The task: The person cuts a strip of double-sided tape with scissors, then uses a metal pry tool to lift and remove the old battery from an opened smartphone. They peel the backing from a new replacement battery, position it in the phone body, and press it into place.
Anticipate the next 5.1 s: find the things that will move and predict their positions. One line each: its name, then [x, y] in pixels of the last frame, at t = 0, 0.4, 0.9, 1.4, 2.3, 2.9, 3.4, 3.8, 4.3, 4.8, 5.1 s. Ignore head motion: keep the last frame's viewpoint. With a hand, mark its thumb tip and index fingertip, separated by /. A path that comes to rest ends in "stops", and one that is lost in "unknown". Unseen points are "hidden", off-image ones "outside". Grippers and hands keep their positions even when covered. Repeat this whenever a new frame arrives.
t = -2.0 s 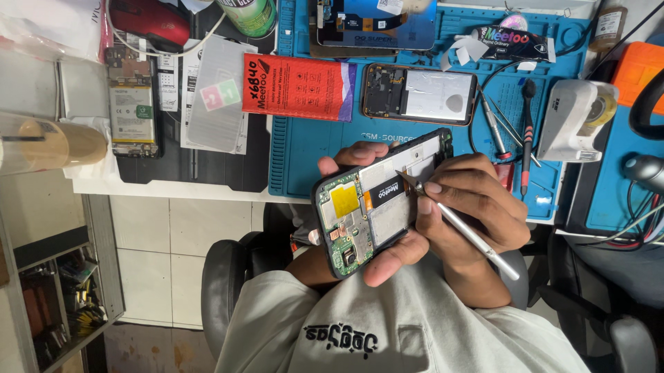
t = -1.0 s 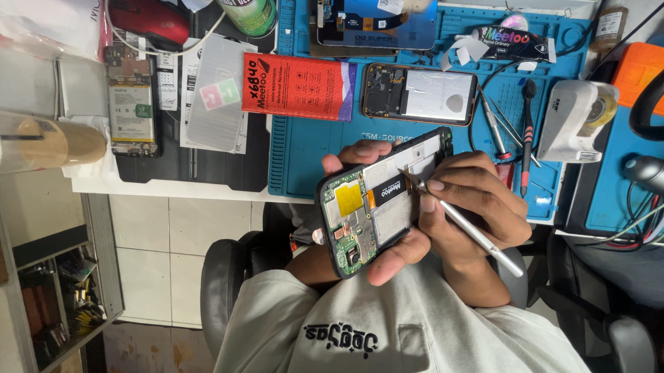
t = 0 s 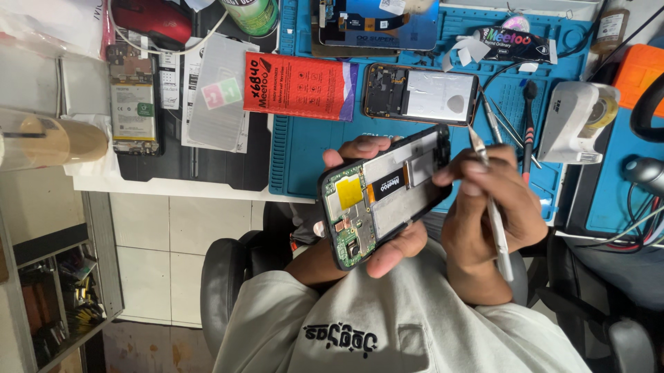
opened smartphone body with green circuit board: [384, 194] [386, 200] [381, 189] [376, 179] [353, 140] [346, 206] stops
silver craft knife: [492, 205] [467, 186] [464, 172] [448, 156] [544, 108] [451, 241] [450, 238] [448, 236] [449, 235] stops
narrow white tape backing strip: [396, 155] [400, 160] hidden hidden [430, 72] stops
left hand: [383, 266]/[327, 162] [386, 269]/[341, 165] [374, 257]/[323, 153] [375, 235]/[322, 142] [289, 191]/[298, 93] [308, 294]/[259, 199] [310, 298]/[263, 204] [310, 298]/[262, 201] [315, 299]/[259, 202] [316, 297]/[264, 202] [318, 296]/[269, 201]
right hand: [447, 175]/[461, 166] [398, 170]/[427, 151] [438, 121]/[447, 121] [393, 145]/[409, 125] [510, 86]/[522, 56] [423, 203]/[438, 202] [422, 200]/[436, 198] stops

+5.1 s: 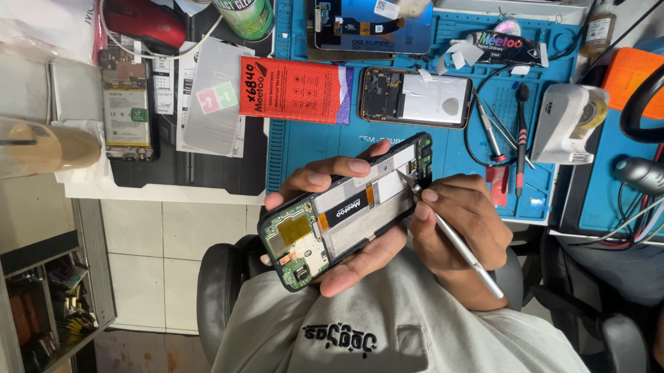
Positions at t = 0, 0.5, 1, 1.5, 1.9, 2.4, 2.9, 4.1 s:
opened smartphone body with green circuit board: [347, 210] [346, 211] [346, 212] [348, 211] [351, 211] [356, 209] [341, 186] [351, 197]
silver craft knife: [450, 234] [451, 233] [449, 234] [453, 232] [458, 229] [480, 197] [529, 97] [448, 249]
left hand: [318, 300]/[267, 205] [317, 299]/[263, 204] [318, 299]/[263, 202] [321, 299]/[268, 204] [323, 299]/[272, 201] [328, 291]/[265, 216] [320, 255]/[260, 168] [328, 278]/[268, 194]
right hand: [419, 199]/[435, 198] [421, 199]/[435, 196] [419, 198]/[432, 195] [424, 196]/[435, 194] [429, 195]/[441, 190] [423, 178]/[456, 167] [497, 63]/[500, 57] [412, 218]/[427, 210]

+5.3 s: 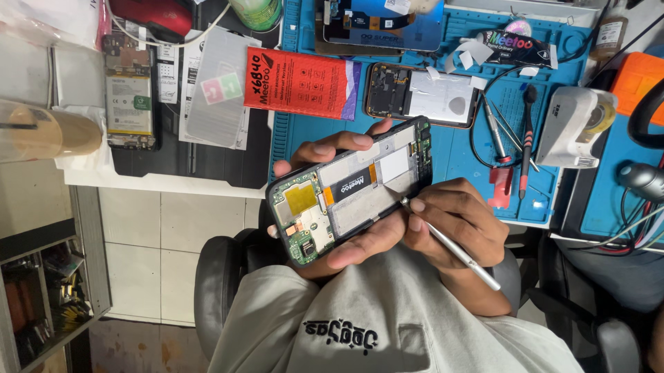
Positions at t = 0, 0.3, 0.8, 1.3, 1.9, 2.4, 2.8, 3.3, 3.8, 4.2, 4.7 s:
opened smartphone body with green circuit board: [351, 190] [350, 190] [351, 190] [350, 190] [351, 189] [353, 189] [352, 192] [359, 192] [359, 189] [327, 157] [339, 126]
silver craft knife: [442, 238] [444, 236] [444, 236] [443, 236] [445, 236] [447, 234] [449, 230] [452, 195] [471, 173] [513, 44] [505, 100]
wide white tape backing piece: [394, 165] [394, 165] [394, 165] [394, 165] [394, 165] [394, 165] [394, 165] [402, 169] [411, 160] [441, 106] [468, 57]
left hand: [328, 268]/[271, 169] [328, 270]/[267, 175] [329, 268]/[270, 170] [327, 268]/[273, 171] [332, 266]/[271, 168] [332, 265]/[275, 167] [334, 267]/[276, 174] [339, 260]/[282, 171] [340, 252]/[279, 169] [277, 207]/[270, 112] [267, 151]/[315, 72]
right hand: [408, 210]/[423, 201] [410, 211]/[425, 202] [410, 209]/[425, 201] [407, 210]/[423, 201] [410, 209]/[425, 201] [413, 205]/[427, 198] [424, 205]/[435, 197] [389, 195]/[418, 176] [437, 143]/[446, 144] [495, 38]/[489, 35] [517, 106]/[511, 77]

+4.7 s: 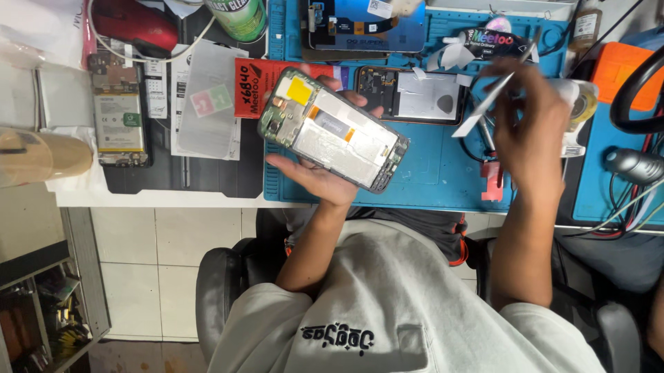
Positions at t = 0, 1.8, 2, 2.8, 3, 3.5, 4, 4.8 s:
opened smartphone body with green circuit board: [332, 131] [362, 124] [296, 116] [277, 132] [284, 131] [286, 129] [315, 126] [432, 149]
silver craft knife: [492, 95] hidden [403, 143] stops
Infinix phone battery: [427, 96] [427, 96] [427, 96] [424, 94] [423, 95] [426, 84] [450, 83] [490, 79]
left hand: [262, 160]/[304, 79] [288, 124]/[342, 59] [231, 127]/[276, 60] [220, 145]/[262, 82] [225, 143]/[269, 81] [229, 137]/[276, 80] [256, 121]/[302, 70] [384, 107]/[469, 107]

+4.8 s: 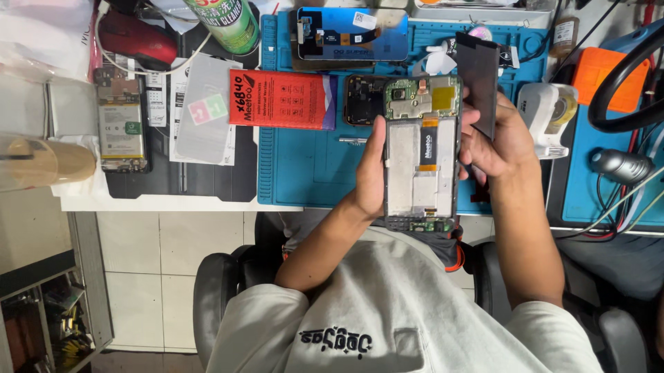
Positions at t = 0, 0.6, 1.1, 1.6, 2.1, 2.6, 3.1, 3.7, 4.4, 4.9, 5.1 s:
opened smartphone body with green circuit board: [421, 153] [366, 127] [337, 128] [340, 131] [360, 129] [386, 134] [391, 136] [384, 138] [381, 139] [376, 134] [375, 134]
Infinix phone battery: [477, 85] [502, 72] [464, 72] [519, 40] [457, 106] [400, 155] [399, 158] [392, 161] [390, 158] [384, 152] [384, 152]
left hand: [373, 113]/[457, 112] [323, 98]/[395, 82] [294, 104]/[352, 75] [300, 106]/[354, 81] [301, 109]/[375, 96] [345, 127]/[364, 90] [358, 126]/[373, 95] [345, 131]/[370, 104] [340, 128]/[372, 94] [332, 117]/[372, 82] [332, 115]/[370, 78]
right hand: [481, 101]/[467, 86] [485, 88]/[466, 92] [488, 67]/[469, 70] [562, 28]/[550, 42] [480, 121]/[474, 117] [423, 174]/[437, 145] [420, 175]/[434, 147] [411, 178]/[428, 151] [412, 173]/[426, 150] [414, 167]/[421, 145] [413, 164]/[421, 143]

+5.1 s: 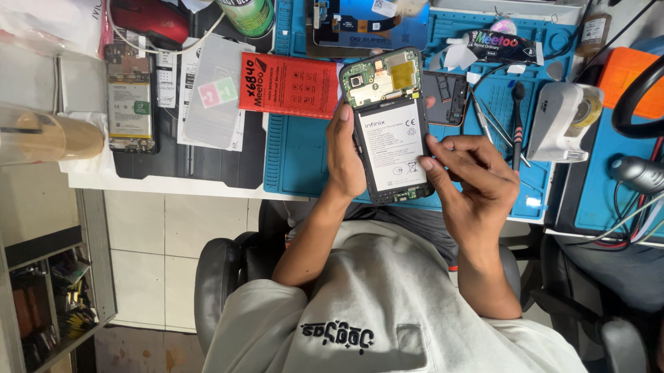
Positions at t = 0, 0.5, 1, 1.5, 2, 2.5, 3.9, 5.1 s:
opened smartphone body with green circuit board: [386, 126] [393, 132] [409, 155] [405, 159] [377, 133] [370, 122] [369, 130] [368, 136]
Infinix phone battery: [393, 146] [397, 152] [407, 174] [400, 177] [386, 152] [384, 142] [384, 150] [382, 155]
left hand: [343, 104]/[384, 68] [391, 128]/[393, 86] [406, 156]/[408, 118] [416, 150]/[414, 127] [381, 110]/[382, 96] [367, 103]/[353, 65] [369, 111]/[371, 96] [364, 117]/[362, 103]
right hand: [423, 160]/[432, 139] [427, 165]/[441, 142] [438, 163]/[449, 131] [426, 155]/[434, 133] [411, 183]/[411, 153] [407, 184]/[408, 152] [407, 183]/[412, 154] [422, 175]/[419, 158]

